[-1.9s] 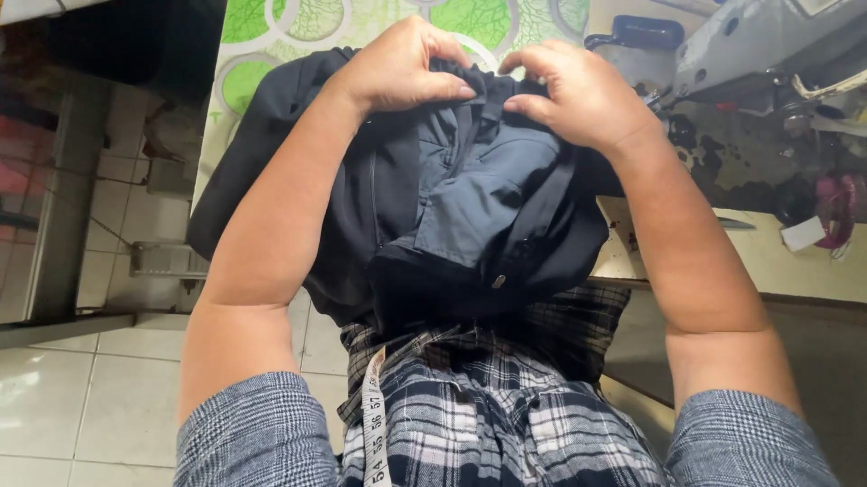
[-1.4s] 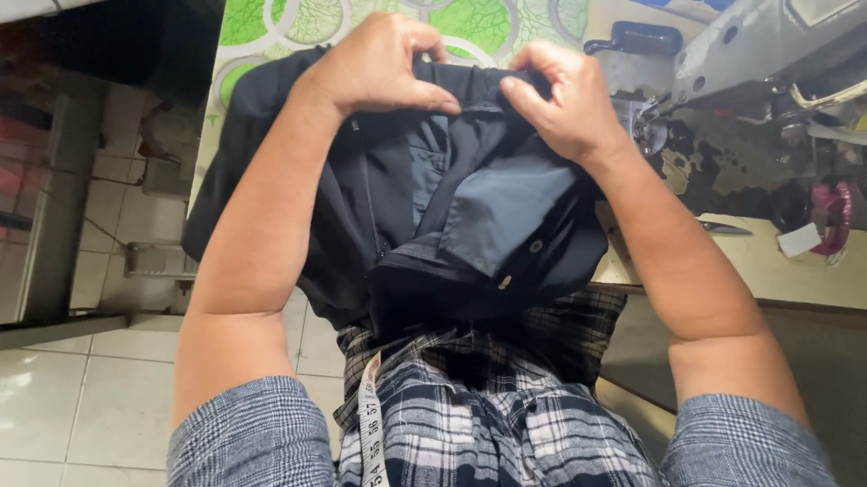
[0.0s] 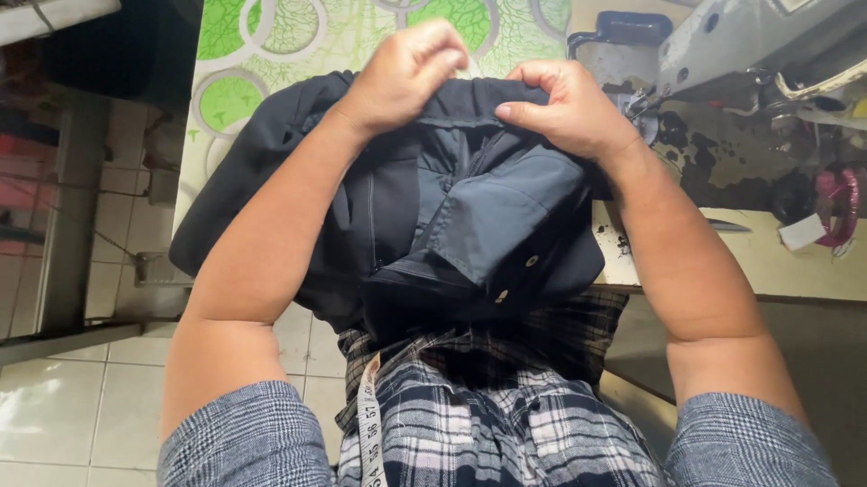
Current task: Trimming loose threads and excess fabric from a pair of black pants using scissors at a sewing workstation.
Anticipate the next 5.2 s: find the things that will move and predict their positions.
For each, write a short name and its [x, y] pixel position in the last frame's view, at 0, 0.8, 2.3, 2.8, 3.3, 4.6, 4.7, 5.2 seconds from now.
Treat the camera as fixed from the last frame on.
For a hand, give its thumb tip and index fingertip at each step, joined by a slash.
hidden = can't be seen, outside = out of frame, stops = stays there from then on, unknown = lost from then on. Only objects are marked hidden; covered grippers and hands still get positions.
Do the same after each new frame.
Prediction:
black pants: [406, 203] [406, 215] outside [328, 197] [331, 200] [412, 206] [431, 215] [443, 216]
left hand: [462, 54]/[464, 65] [471, 103]/[463, 113] outside [451, 241]/[457, 255] [470, 266]/[473, 277] [553, 71]/[529, 77] [560, 94]/[536, 91] [575, 112]/[557, 69]
right hand: [496, 108]/[499, 104] [503, 124]/[486, 88] unknown

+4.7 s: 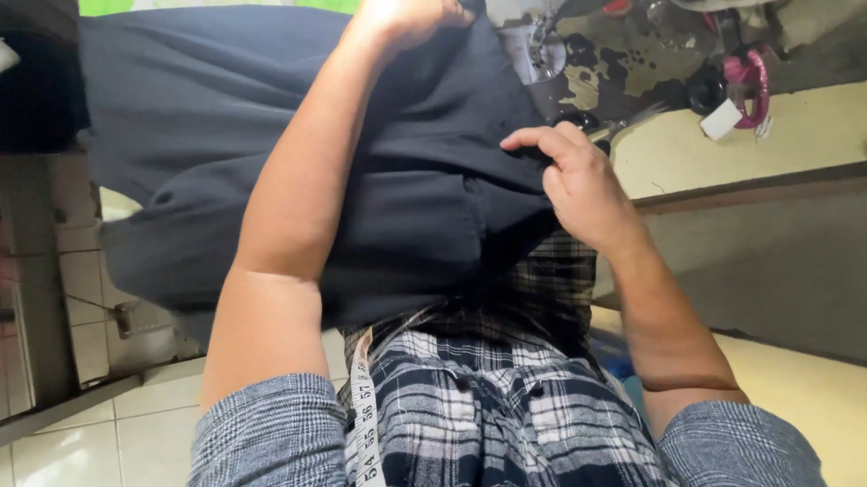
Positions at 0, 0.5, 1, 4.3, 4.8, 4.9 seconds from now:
black pants: [373, 169] [384, 170] [383, 159] [422, 133] stops
left hand: [470, 20]/[448, 24] [490, 35]/outside [498, 45]/[499, 18] unknown
right hand: [557, 172]/[505, 148] [558, 131]/[516, 115] [507, 168]/[516, 120] [533, 171]/[534, 70] stops

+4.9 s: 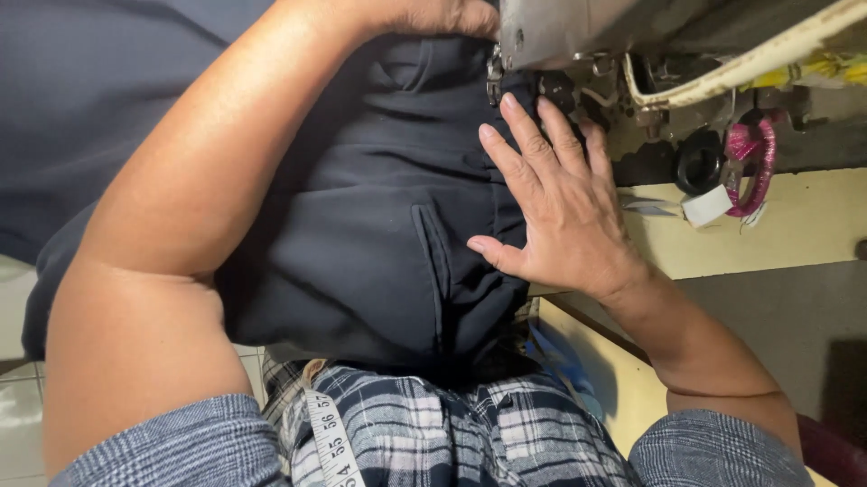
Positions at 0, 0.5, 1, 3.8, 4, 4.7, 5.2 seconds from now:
black pants: [339, 176] [261, 166] [256, 165] [270, 187] [270, 187] [250, 170] [265, 216]
black-handled scissors: [643, 206] [643, 206] [643, 206] [630, 93] [639, 99] [672, 121] [672, 121]
right hand: [472, 242]/[485, 131] [469, 230]/[503, 141] [477, 236]/[499, 135] [587, 140]/[585, 118] [534, 138]/[515, 140] [487, 101]/[492, 100] [564, 130]/[576, 141]

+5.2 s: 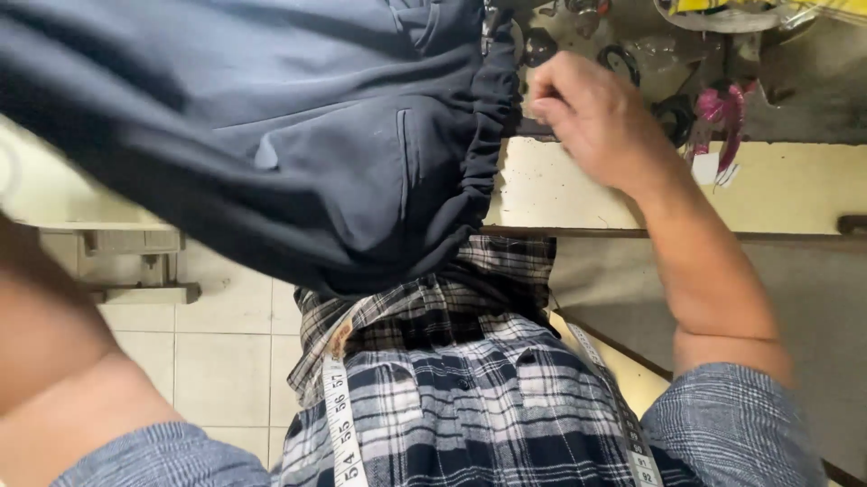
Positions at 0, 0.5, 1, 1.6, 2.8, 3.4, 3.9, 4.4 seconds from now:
black pants: [298, 129] [300, 145] [277, 142] [264, 137] [242, 129] [264, 135] [286, 154] [308, 160]
left hand: [281, 227]/[280, 221] [547, 278]/[539, 207] [444, 179]/[446, 164] [431, 162]/[423, 140] [412, 72]/[425, 90] [476, 129]/[459, 152] [484, 175]/[478, 188] [529, 267]/[476, 242]
right hand: [538, 101]/[545, 108] [554, 95]/[500, 94] [510, 98]/[462, 92] [466, 98]/[467, 92] [456, 107]/[467, 93] [472, 121]/[476, 122] [503, 133]/[476, 129] [503, 160]/[476, 141]

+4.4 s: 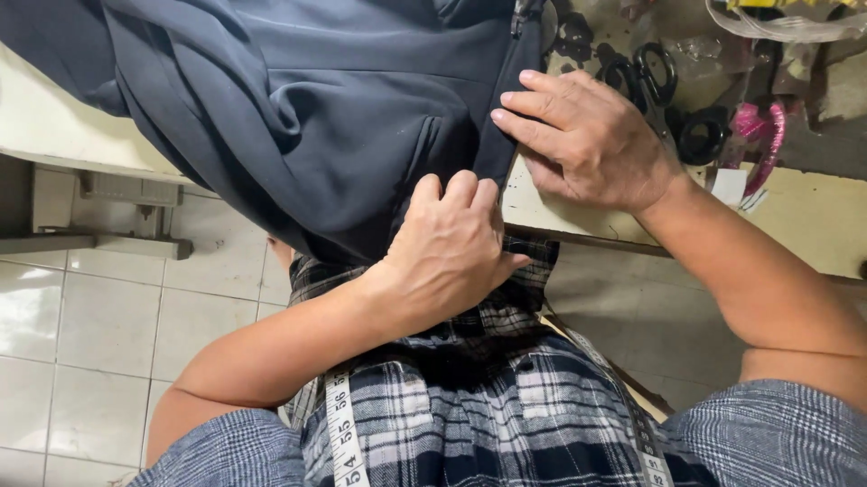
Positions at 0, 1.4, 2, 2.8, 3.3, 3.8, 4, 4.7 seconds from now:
black pants: [305, 108] [302, 87] [306, 81] [302, 84] stops
left hand: [532, 262]/[480, 228] [536, 222]/[505, 134] [529, 215]/[505, 132] [528, 207]/[501, 136] [527, 208]/[506, 132] [523, 207]/[507, 125] [518, 206]/[503, 133] [519, 208]/[505, 119]
right hand: [521, 142]/[495, 116] [527, 108]/[509, 76] [512, 114]/[519, 49] [527, 91]/[515, 80] [523, 53]/[515, 70] [527, 58]/[519, 70] [528, 71]/[518, 73] [529, 63]/[517, 86]

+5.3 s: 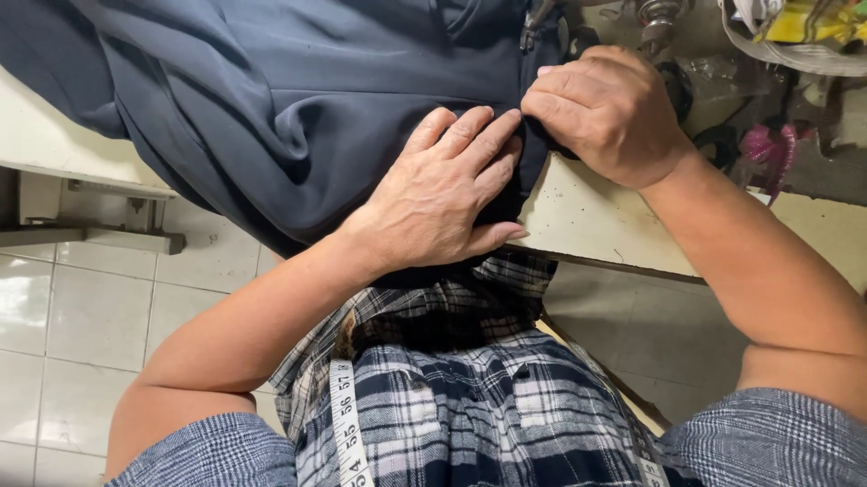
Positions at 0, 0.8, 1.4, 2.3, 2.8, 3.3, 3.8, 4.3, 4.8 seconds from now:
black pants: [305, 115] [305, 108] [312, 111] [314, 119] [316, 123] [318, 114] [321, 110] stops
left hand: [524, 232]/[509, 150] [522, 235]/[514, 151] [521, 235]/[515, 147] [523, 227]/[514, 143] [524, 223]/[514, 135] [527, 210]/[514, 122] [531, 199]/[522, 105] [537, 187]/[523, 93] [537, 183]/[526, 89]
right hand: [533, 92]/[529, 102] [547, 111]/[527, 111] [550, 107]/[530, 110] [552, 104]/[527, 107] [551, 102]/[527, 99] [561, 86]/[529, 81] [573, 92]/[533, 74] [576, 102]/[536, 60] [574, 101]/[537, 57]

